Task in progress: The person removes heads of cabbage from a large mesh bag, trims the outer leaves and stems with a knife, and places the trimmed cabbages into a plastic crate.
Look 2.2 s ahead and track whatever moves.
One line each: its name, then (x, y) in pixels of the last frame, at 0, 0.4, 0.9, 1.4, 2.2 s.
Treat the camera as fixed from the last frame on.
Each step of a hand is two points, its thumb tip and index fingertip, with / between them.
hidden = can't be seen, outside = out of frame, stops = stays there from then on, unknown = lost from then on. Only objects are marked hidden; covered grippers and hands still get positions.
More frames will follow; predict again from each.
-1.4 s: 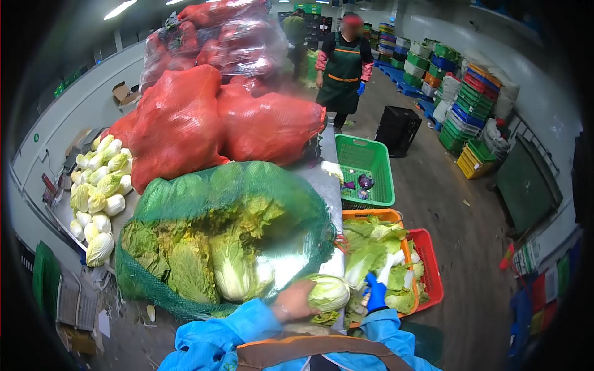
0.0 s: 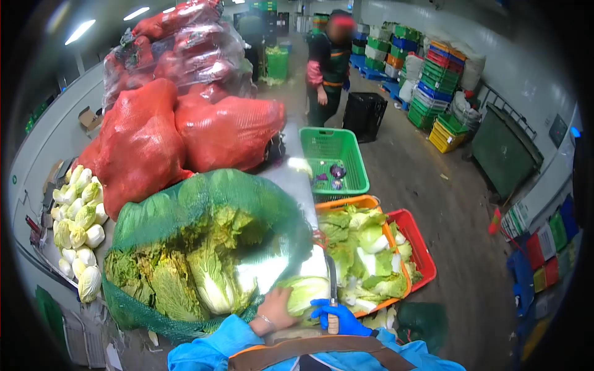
knife with a wooden handle: (332, 288) (347, 277) (343, 269) (384, 212) (335, 232)
left hand: (302, 320)/(290, 289) (302, 319)/(290, 292) (303, 320)/(292, 291) (350, 320)/(376, 298) (278, 229)/(284, 231)
right hand: (324, 308)/(312, 306) (336, 296)/(336, 285) (334, 282)/(335, 275) (375, 201)/(376, 203) (313, 233)/(311, 222)

